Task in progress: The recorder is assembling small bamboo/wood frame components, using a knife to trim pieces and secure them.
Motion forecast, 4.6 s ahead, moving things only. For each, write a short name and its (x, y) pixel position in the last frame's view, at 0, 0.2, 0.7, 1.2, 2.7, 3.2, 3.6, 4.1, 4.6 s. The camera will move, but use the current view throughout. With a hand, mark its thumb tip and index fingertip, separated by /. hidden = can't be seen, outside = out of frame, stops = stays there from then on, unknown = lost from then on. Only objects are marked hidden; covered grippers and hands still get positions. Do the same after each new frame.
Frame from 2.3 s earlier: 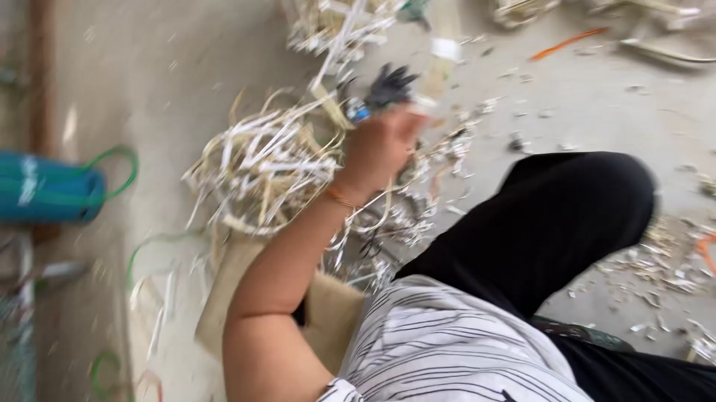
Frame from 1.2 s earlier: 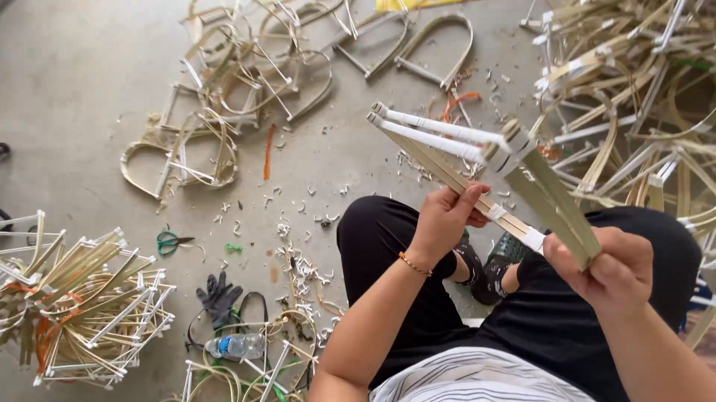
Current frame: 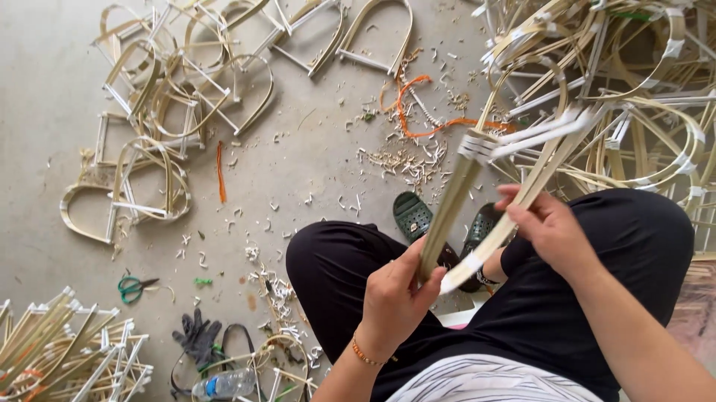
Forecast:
U-shaped bamboo frame with white crossbar: (498, 190) (474, 225) (467, 246) (460, 259) (231, 138) (252, 115) stops
U-shaped bamboo frame with white crossbar: hidden hidden hidden hidden hidden (643, 24) (662, 63) (577, 78) (577, 78)
left hand: (441, 270)/(429, 231) (420, 269)/(412, 245) (384, 210)/(388, 211) (384, 210)/(395, 208) (288, 179)/(286, 178) (394, 211)/(396, 213) (401, 203)/(397, 202) (406, 209)/(399, 205) (405, 218)/(397, 213)
right hand: (514, 209)/(503, 192) (537, 200)/(525, 179) (506, 284)/(506, 243) (488, 311)/(487, 260) unknown

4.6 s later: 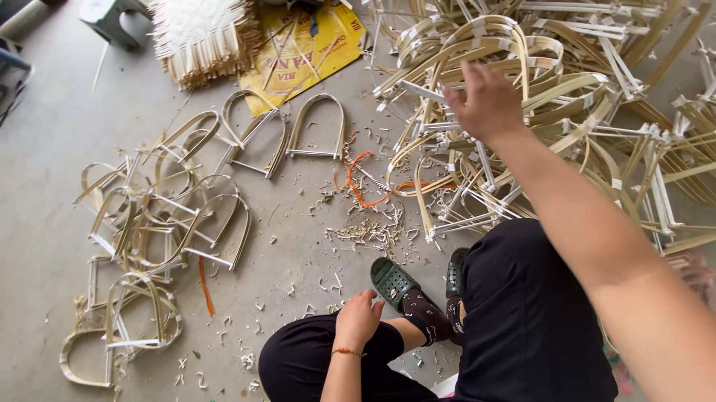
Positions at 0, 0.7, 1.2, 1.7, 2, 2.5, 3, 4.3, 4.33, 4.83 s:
U-shaped bamboo frame with white crossbar: (475, 73) (435, 315) (366, 302) (374, 309) (405, 275) (381, 312) (448, 283) (308, 268) (286, 255) (219, 197)
left hand: (382, 302)/(374, 297) (355, 309)/(345, 289) (352, 314)/(360, 303) (376, 312)/(381, 312) (366, 324)/(367, 302) (370, 326)/(376, 310) outside/(380, 369) (263, 293)/(273, 297) (249, 290)/(254, 296) (367, 295)/(364, 287)
right hand: (459, 91)/(470, 73) (497, 346)/(460, 302) (447, 382)/(431, 361) (439, 392)/(428, 371) (472, 327)/(455, 299) (459, 381)/(440, 348) (473, 297)/(455, 274) (474, 322)/(459, 268) (480, 306)/(466, 253) (555, 114)/(573, 113)

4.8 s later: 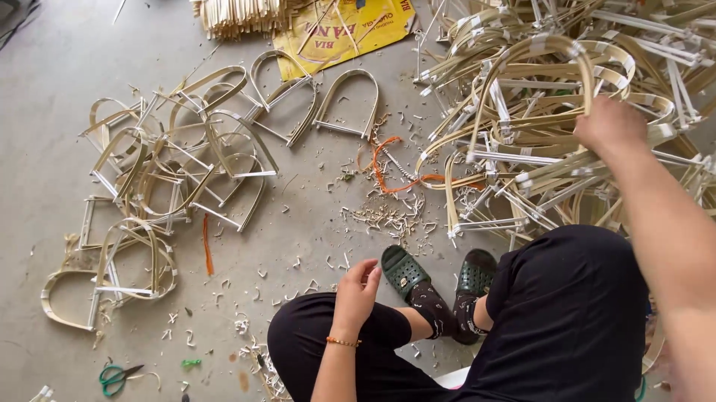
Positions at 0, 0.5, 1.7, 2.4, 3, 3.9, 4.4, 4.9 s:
U-shaped bamboo frame with white crossbar: (535, 100) (515, 162) (434, 241) (412, 265) (413, 310) (448, 255) (294, 215) (328, 219)
blue cloth: hidden hidden hidden hidden hidden hidden (652, 222) (658, 244)
left hand: (377, 269)/(374, 262) (363, 259)/(374, 241) (411, 270)/(420, 264) (334, 286)/(365, 268) (347, 274)/(358, 285) (416, 300)/(421, 282) (367, 272)/(376, 260) (373, 286)/(385, 272)
right hand: (585, 113)/(602, 114) (592, 154)/(580, 132) (586, 158)/(574, 149) (447, 242)/(438, 247) (456, 356)/(448, 324) (457, 319)/(446, 286) (685, 263)/(681, 262) (636, 268)/(644, 258)

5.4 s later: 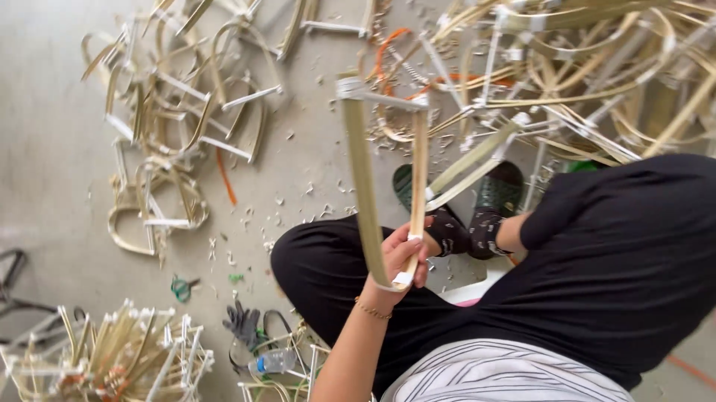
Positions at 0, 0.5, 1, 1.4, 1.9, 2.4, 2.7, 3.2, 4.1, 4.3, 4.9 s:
U-shaped bamboo frame with white crossbar: (386, 179) (432, 189) (429, 201) (410, 178) (470, 207) (454, 206) (445, 199) (439, 202) (457, 197) (417, 177) (412, 220)
blue cloth: (599, 167) (427, 153) (430, 179) (466, 210) (462, 186) (446, 190) (449, 164) (448, 172) (446, 187) (435, 244) (458, 213)
left hand: (416, 240)/(427, 220) (412, 260)/(419, 233) (409, 266)/(418, 244) (369, 245)/(357, 224) (434, 268)/(448, 246) (427, 273)/(436, 246) (426, 273)/(434, 246) (425, 271)/(434, 246) (424, 264)/(433, 247) (426, 258)/(428, 257) (420, 258)/(430, 247)

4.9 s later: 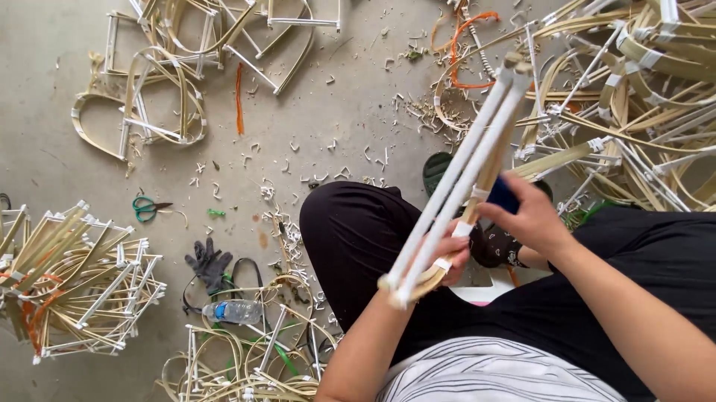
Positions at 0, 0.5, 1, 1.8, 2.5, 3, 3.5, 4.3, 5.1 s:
U-shaped bamboo frame with white crossbar: (461, 190) (459, 239) (363, 203) (372, 137) (359, 162) (404, 214) (415, 230) (464, 294) (469, 266)
blue cloth: (503, 195) (454, 212) outside (705, 270) (705, 270) hidden hidden hidden hidden
wooden-handled knife: hidden hidden hidden hidden (538, 234) hidden hidden (547, 294) (542, 310)
left hand: (460, 230)/(472, 222) (458, 236)/(466, 220) (412, 213)/(425, 200) (403, 201)/(416, 186) (418, 219)/(423, 186) (450, 227)/(457, 198) (439, 241)/(452, 219) (434, 242)/(453, 238) (442, 237)/(459, 228)
right hand: (488, 203)/(492, 184) (481, 230)/(473, 218) outside (605, 276)/(600, 279) (553, 236)/(556, 223) (586, 235)/(574, 218) (663, 299)/(626, 270) (486, 240)/(473, 197) (466, 255)/(456, 208)

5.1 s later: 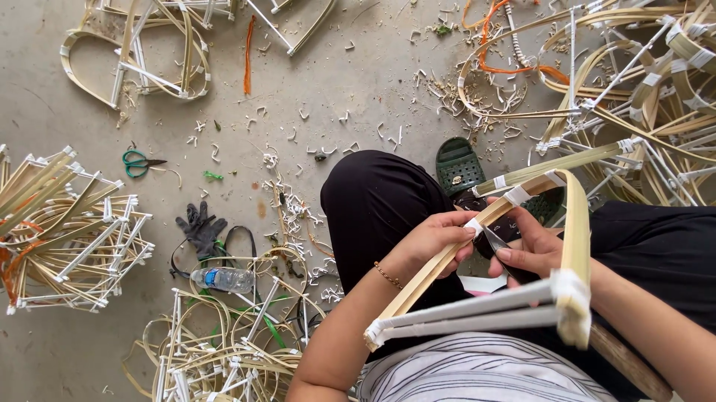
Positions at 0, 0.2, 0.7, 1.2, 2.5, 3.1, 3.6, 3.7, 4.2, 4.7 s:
U-shaped bamboo frame with white crossbar: (498, 262) (497, 260) (498, 251) (495, 276) (518, 251) (526, 260) (508, 233) (529, 252) (473, 153) (558, 231)
wooden-handled knife: (576, 315) (578, 312) (574, 304) (568, 314) (573, 291) (579, 293) (576, 292) (579, 291) (560, 307) (575, 306)
left hand: (473, 230)/(490, 221) (471, 231)/(488, 222) (470, 234)/(486, 227) (472, 234)/(489, 224) (469, 232)/(485, 222) (472, 231)/(490, 218) (463, 238)/(478, 228) (465, 243)/(479, 235) (467, 238)/(480, 223) (470, 236)/(481, 224)
right hand: (499, 251)/(488, 200) (501, 249)/(486, 206) (506, 238)/(495, 204) (497, 249)/(486, 198) (512, 231)/(502, 211) (511, 228)/(498, 211) (529, 224)/(531, 183) (522, 220)/(506, 194) (495, 244)/(485, 203) (493, 246)/(481, 207)

